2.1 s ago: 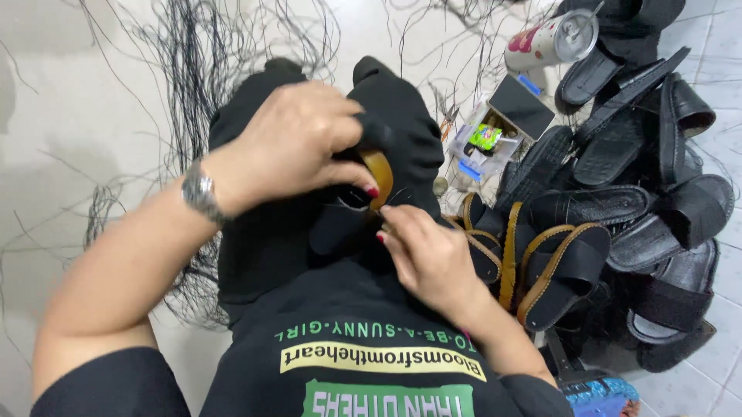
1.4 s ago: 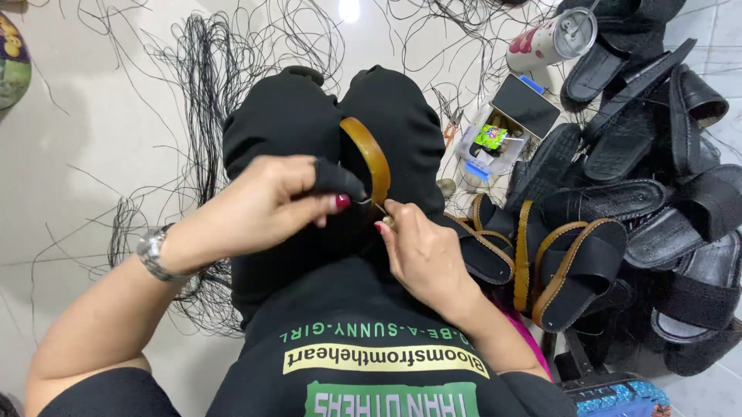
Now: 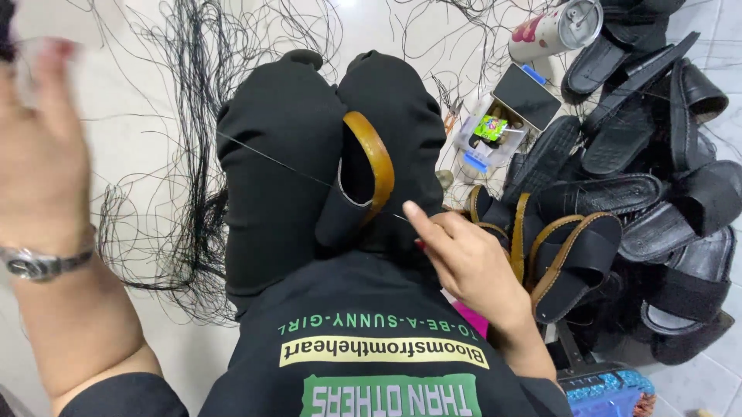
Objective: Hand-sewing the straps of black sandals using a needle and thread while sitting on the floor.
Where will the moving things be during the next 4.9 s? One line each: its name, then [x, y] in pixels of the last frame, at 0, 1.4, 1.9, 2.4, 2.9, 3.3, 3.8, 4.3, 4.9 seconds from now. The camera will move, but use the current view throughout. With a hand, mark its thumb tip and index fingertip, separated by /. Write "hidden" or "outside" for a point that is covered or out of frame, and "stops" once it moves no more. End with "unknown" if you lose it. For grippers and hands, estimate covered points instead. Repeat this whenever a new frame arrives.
black sandal with tan sole: [359, 183] [376, 197] [370, 182] [348, 161] [356, 168] [359, 179] stops
wooden-handled sewing awl: [412, 222] [419, 217] [388, 191] [380, 191] [377, 199] [432, 247] [441, 241] [433, 225] [424, 208]
black sewing thread: [278, 162] hidden hidden [347, 171] [357, 182] [387, 215] [388, 212] [409, 189] [377, 198]
left hand: [93, 49]/[39, 70] [377, 158]/[357, 147] [377, 152]/[365, 126] [311, 196]/[329, 188] [330, 180]/[303, 181] [327, 170]/[342, 153] [337, 177]/[328, 177] [84, 90]/[67, 98] [337, 202]/[353, 216]
right hand: [426, 243]/[408, 203] [409, 229]/[390, 210] [391, 212]/[390, 191] [378, 196]/[381, 176] [378, 210]/[383, 188] [418, 256]/[419, 209] [427, 235]/[411, 234] unknown

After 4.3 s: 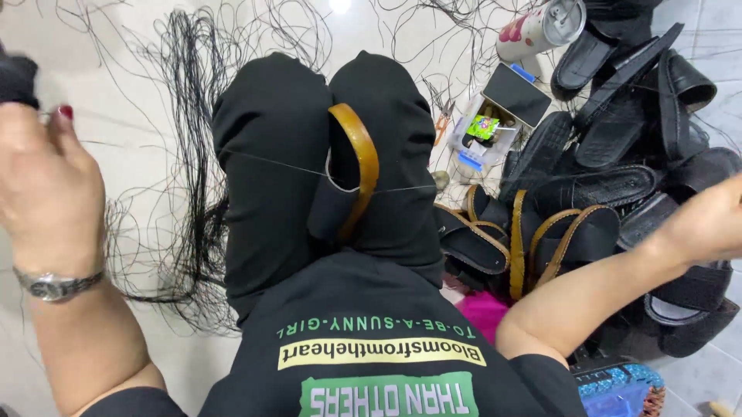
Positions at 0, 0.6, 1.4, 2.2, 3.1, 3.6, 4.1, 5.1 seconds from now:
wooden-handled sewing awl: [422, 223] [413, 207] [407, 212] [381, 216] [434, 219] [412, 228] [407, 220] [396, 203]
black sewing thread: [400, 189] [365, 198] hidden hidden [387, 198] [385, 202] [401, 182] [300, 168]
left hand: [74, 106]/[58, 114] [322, 203]/[340, 217] [332, 149]/[315, 111] [337, 167]/[309, 138] [324, 182]/[332, 176] [314, 185]/[321, 167] [60, 75]/[42, 64] [244, 108]/[208, 137]

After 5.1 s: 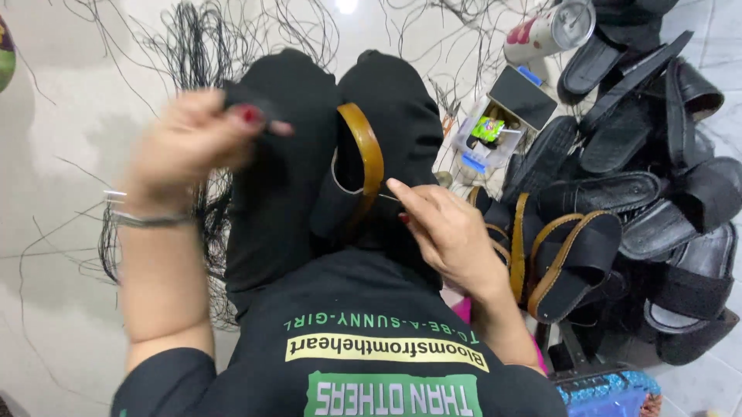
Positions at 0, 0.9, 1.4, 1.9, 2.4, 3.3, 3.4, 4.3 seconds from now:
wooden-handled sewing awl: [403, 203] [417, 204] [383, 188] [381, 201] [379, 196] [404, 210] [406, 212] [387, 195]
black sewing thread: [307, 164] hidden hidden [347, 182] [355, 185] [300, 176] hidden hidden
left hand: [252, 103]/[215, 131] [383, 142]/[342, 114] [374, 142]/[331, 115] [306, 225]/[311, 226] [327, 184]/[324, 181] [255, 114]/[233, 111] [305, 150]/[267, 118] [372, 156]/[327, 123]
right hand: [403, 213]/[390, 181] [411, 216]/[391, 173] [389, 202]/[377, 175] [381, 205]/[381, 187] [385, 205]/[382, 181] [402, 226]/[382, 191] [400, 221]/[378, 187] [399, 215]/[382, 179]

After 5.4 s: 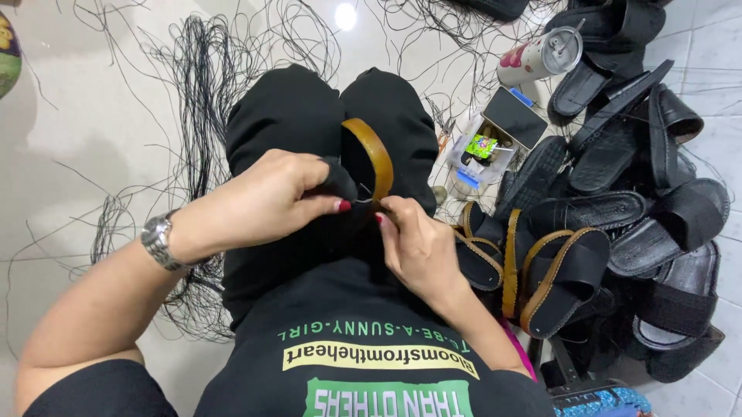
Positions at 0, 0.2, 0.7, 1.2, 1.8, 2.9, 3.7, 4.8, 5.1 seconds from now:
black sandal with tan sole: [364, 185] [368, 190] [365, 187] [367, 183] [365, 182] [380, 166] [370, 162] [371, 196] [371, 196]
wooden-handled sewing awl: [381, 210] [420, 236] [448, 230] [455, 224] [427, 216] [401, 179] [389, 147] [415, 312] [464, 213]
black sewing thread: [361, 199] [394, 217] [395, 214] [402, 188] [339, 193] hidden [333, 154] [314, 215] [196, 209]
left hand: [340, 208]/[318, 205] [353, 197]/[335, 205] [345, 193]/[346, 198] [323, 181]/[323, 171] [312, 214]/[281, 220] [362, 209]/[329, 206] [363, 206]/[324, 207] [266, 232]/[279, 187] [71, 225]/[64, 218]
right hand: [381, 217]/[382, 200] [440, 259]/[413, 213] [415, 247]/[418, 244] [459, 189]/[464, 187] [400, 203]/[401, 207] [390, 166]/[404, 110] [375, 142]/[379, 79] [391, 317]/[387, 314] [446, 220]/[446, 210]

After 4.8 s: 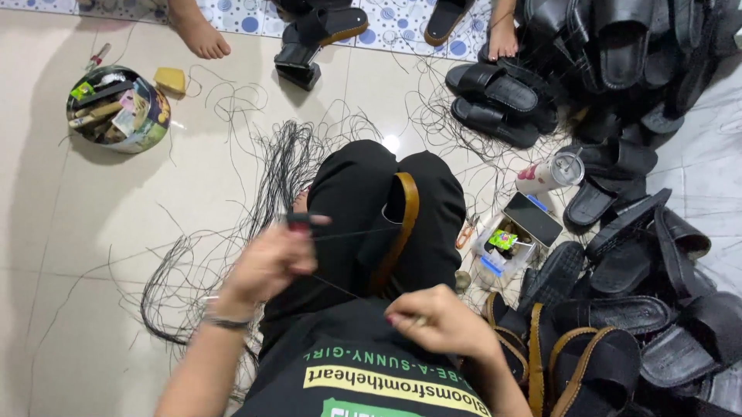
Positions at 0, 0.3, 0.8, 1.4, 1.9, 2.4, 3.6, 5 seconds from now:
black sandal with tan sole: [392, 229] [392, 229] [392, 229] [388, 222] [392, 227] [390, 231] [379, 219] [393, 220]
wooden-handled sewing awl: [417, 321] [464, 265] [432, 244] [435, 232] [422, 228] [416, 232] [400, 219] [457, 256]
black sewing thread: [342, 235] [246, 245] hidden hidden hidden hidden hidden hidden
left hand: [303, 249]/[318, 219] [141, 257]/[137, 252] [360, 194]/[338, 187] [397, 198]/[374, 180] [411, 202]/[386, 181] [409, 205]/[385, 183] [340, 245]/[345, 244] [387, 232]/[379, 188]
right hand: [396, 323]/[393, 323] [449, 270]/[449, 263] [439, 256]/[422, 224] [432, 244]/[413, 215] [431, 249]/[414, 220] [427, 254]/[413, 228] [401, 231]/[403, 218] [423, 253]/[436, 267]

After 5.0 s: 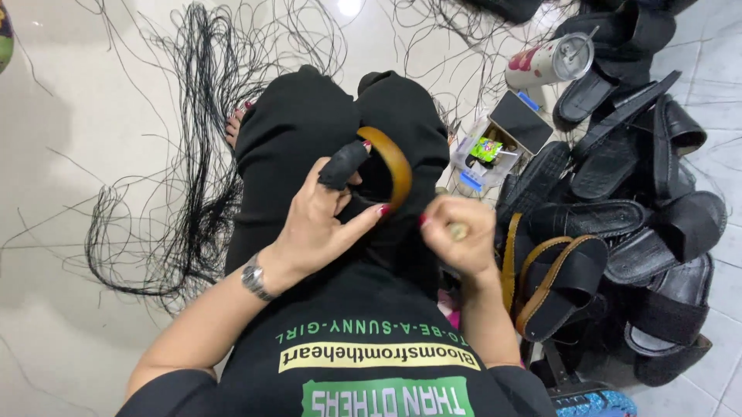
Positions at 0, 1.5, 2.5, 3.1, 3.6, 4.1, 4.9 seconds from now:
black sandal with tan sole: [377, 185] [365, 186] [361, 188] [375, 172] [399, 185] stops
wooden-handled sewing awl: [457, 231] [392, 165] [413, 222] [418, 218] hidden hidden [426, 313]
black sewing thread: hidden [321, 158] [349, 206] [369, 200] [304, 192] [242, 202] [393, 315]
left hand: [370, 209]/[358, 149] [369, 262]/[374, 240] [325, 216]/[306, 223] [357, 142]/[363, 164] [166, 168]/[179, 165] [107, 192]/[110, 176] [399, 337]/[379, 358]
right hand: [415, 225]/[429, 241] [374, 161]/[383, 129] [375, 214]/[384, 204] [386, 197]/[387, 213] [459, 270]/[451, 269] [446, 211]/[446, 207] [415, 322]/[416, 315]

